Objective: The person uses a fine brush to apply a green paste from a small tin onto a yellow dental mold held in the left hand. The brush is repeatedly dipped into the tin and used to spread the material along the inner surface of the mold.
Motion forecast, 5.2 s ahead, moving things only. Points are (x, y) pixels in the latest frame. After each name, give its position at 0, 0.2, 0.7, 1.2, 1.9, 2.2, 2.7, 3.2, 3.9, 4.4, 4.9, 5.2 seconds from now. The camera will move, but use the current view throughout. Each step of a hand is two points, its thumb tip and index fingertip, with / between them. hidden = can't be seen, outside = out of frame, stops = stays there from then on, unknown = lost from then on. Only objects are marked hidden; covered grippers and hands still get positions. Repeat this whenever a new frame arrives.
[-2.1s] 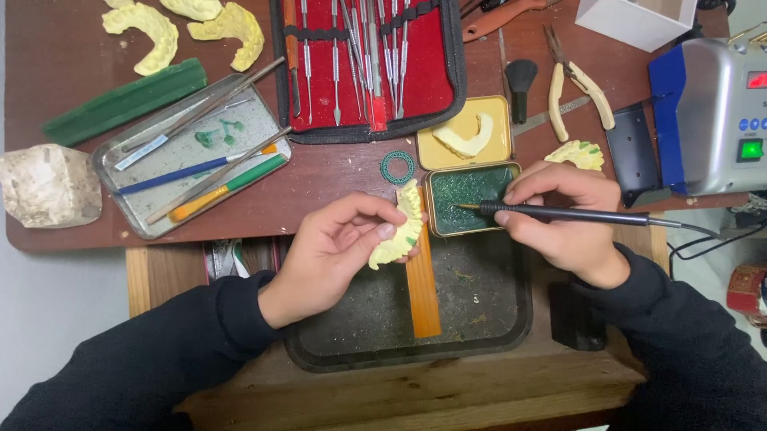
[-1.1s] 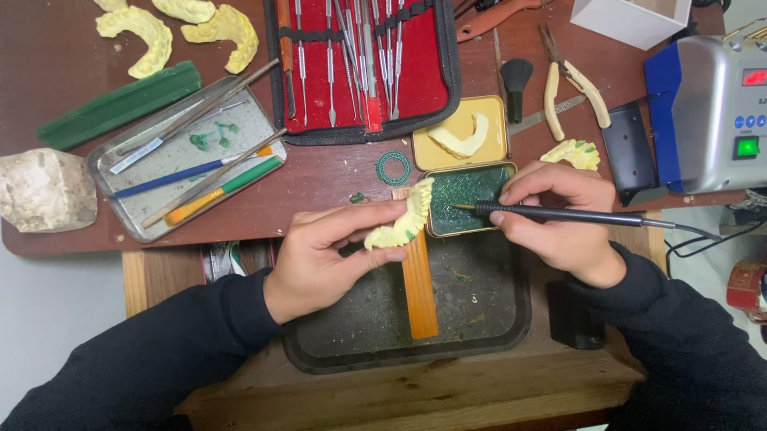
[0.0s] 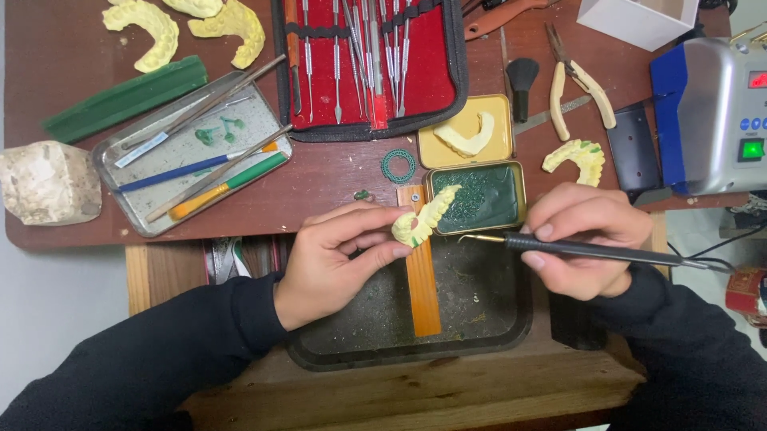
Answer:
black electric wax pen: (578, 249) (551, 253) (541, 252) stops
right hand: (529, 256)/(543, 230) (495, 260)/(505, 237) (482, 258)/(492, 238) stops

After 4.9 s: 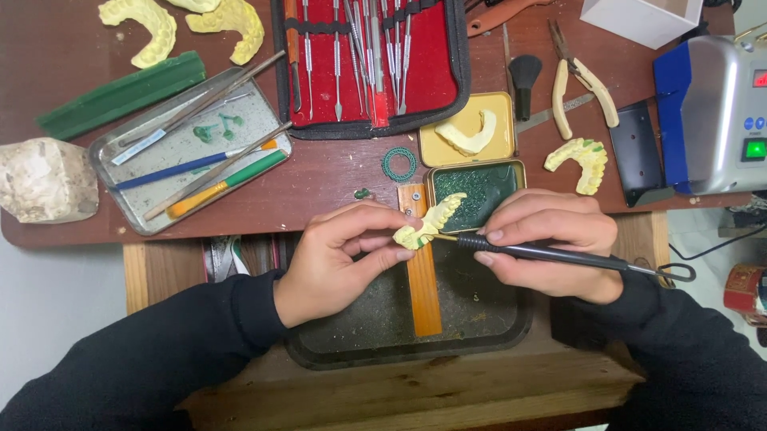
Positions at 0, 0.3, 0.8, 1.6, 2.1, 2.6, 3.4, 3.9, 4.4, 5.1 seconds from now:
yellow dental mold with green wax: (428, 225) (429, 224) (429, 224) (419, 229) (418, 231) (411, 245) (410, 256) (424, 264) stops
black electric wax pen: (544, 253) (544, 252) (545, 253) (575, 251) (585, 227) (571, 219) stops
left hand: (402, 253)/(414, 224) (403, 253)/(414, 223) (403, 253)/(415, 225) (394, 253)/(400, 222) (399, 262)/(401, 239) (409, 290)/(398, 186) (395, 250)/(409, 204) (400, 279)/(407, 255) (406, 287)/(405, 260) (404, 286)/(403, 272)
right hand: (483, 255)/(495, 235) (484, 257)/(495, 235) (484, 256)/(497, 236) (519, 256)/(531, 234) (528, 223)/(544, 208) (511, 214)/(525, 201) stops

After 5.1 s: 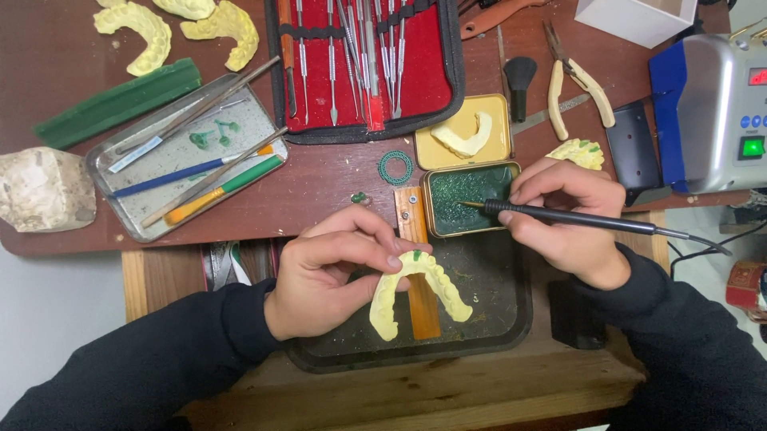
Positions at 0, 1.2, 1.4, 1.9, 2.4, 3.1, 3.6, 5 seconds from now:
yellow dental mold with green wax: (418, 267) (414, 252) stops
black electric wax pen: (567, 217) (560, 243) stops
left hand: (400, 285)/(399, 270) (400, 250)/(417, 219) stops
right hand: (508, 211)/(522, 199) (503, 252)/(515, 228) (503, 253)/(514, 232) stops

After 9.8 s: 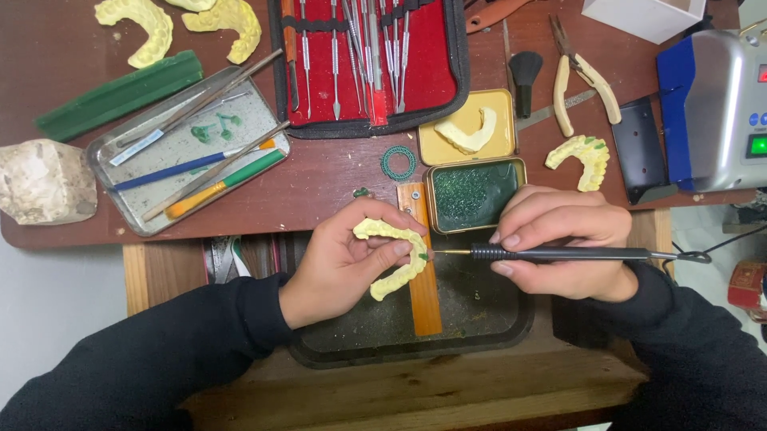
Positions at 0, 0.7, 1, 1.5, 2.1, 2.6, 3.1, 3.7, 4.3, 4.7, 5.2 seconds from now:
yellow dental mold with green wax: (415, 251) (415, 252) (414, 251) (415, 252) (413, 254) (402, 249) (401, 240) (409, 235) (410, 239) (408, 238) (406, 244)
black electric wax pen: (556, 253) (555, 253) (554, 252) (554, 251) (565, 247) (596, 220) (592, 208) (590, 208) (590, 206) (579, 209) (568, 212)
left hand: (402, 248)/(406, 225) (402, 249)/(405, 226) (402, 250)/(405, 227) (402, 249)/(405, 226) (401, 253)/(403, 232) (377, 241)/(405, 210) (389, 274)/(376, 251) (398, 287)/(389, 269) (397, 288)/(385, 240) (402, 292)/(401, 205) (404, 292)/(405, 224)
right hand: (500, 265)/(510, 242) (499, 265)/(510, 242) (498, 263)/(509, 240) (498, 262)/(509, 239) (511, 259)/(522, 236) (548, 230)/(562, 212) (547, 213)/(562, 199) (544, 214)/(559, 197) (543, 212)/(558, 197) (523, 206)/(538, 193) (509, 209)/(522, 195)

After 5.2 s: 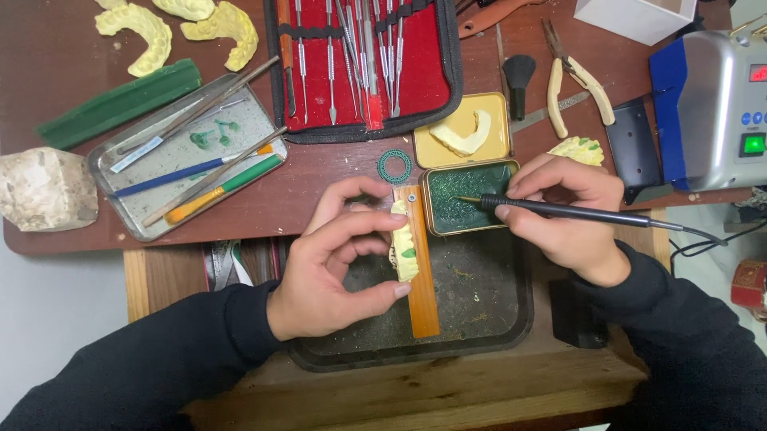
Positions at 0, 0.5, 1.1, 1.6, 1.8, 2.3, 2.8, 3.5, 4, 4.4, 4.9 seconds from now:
yellow dental mold with green wax: (403, 242) (410, 247) (413, 254) (401, 248) (403, 247) (406, 250) stops
black electric wax pen: (562, 211) (561, 211) (563, 210) (562, 210) (561, 209) (562, 213) (562, 212) (561, 213) (568, 245) (548, 248) (545, 248)
left hand: (401, 290)/(402, 222) (407, 288)/(410, 224) (404, 290)/(413, 227) (393, 284)/(406, 215) (395, 285)/(406, 212) (399, 288)/(409, 220) (399, 288)/(407, 217) (401, 287)/(408, 220) (387, 283)/(408, 225) stops
right hand: (505, 208)/(516, 195) (504, 207)/(516, 195) (505, 206)/(517, 195) (505, 206)/(517, 194) (505, 206)/(517, 194) (505, 208)/(517, 197) (505, 208)/(516, 195) (505, 208)/(517, 195) (517, 252)/(534, 230) (497, 266)/(510, 238) (496, 265)/(507, 238)

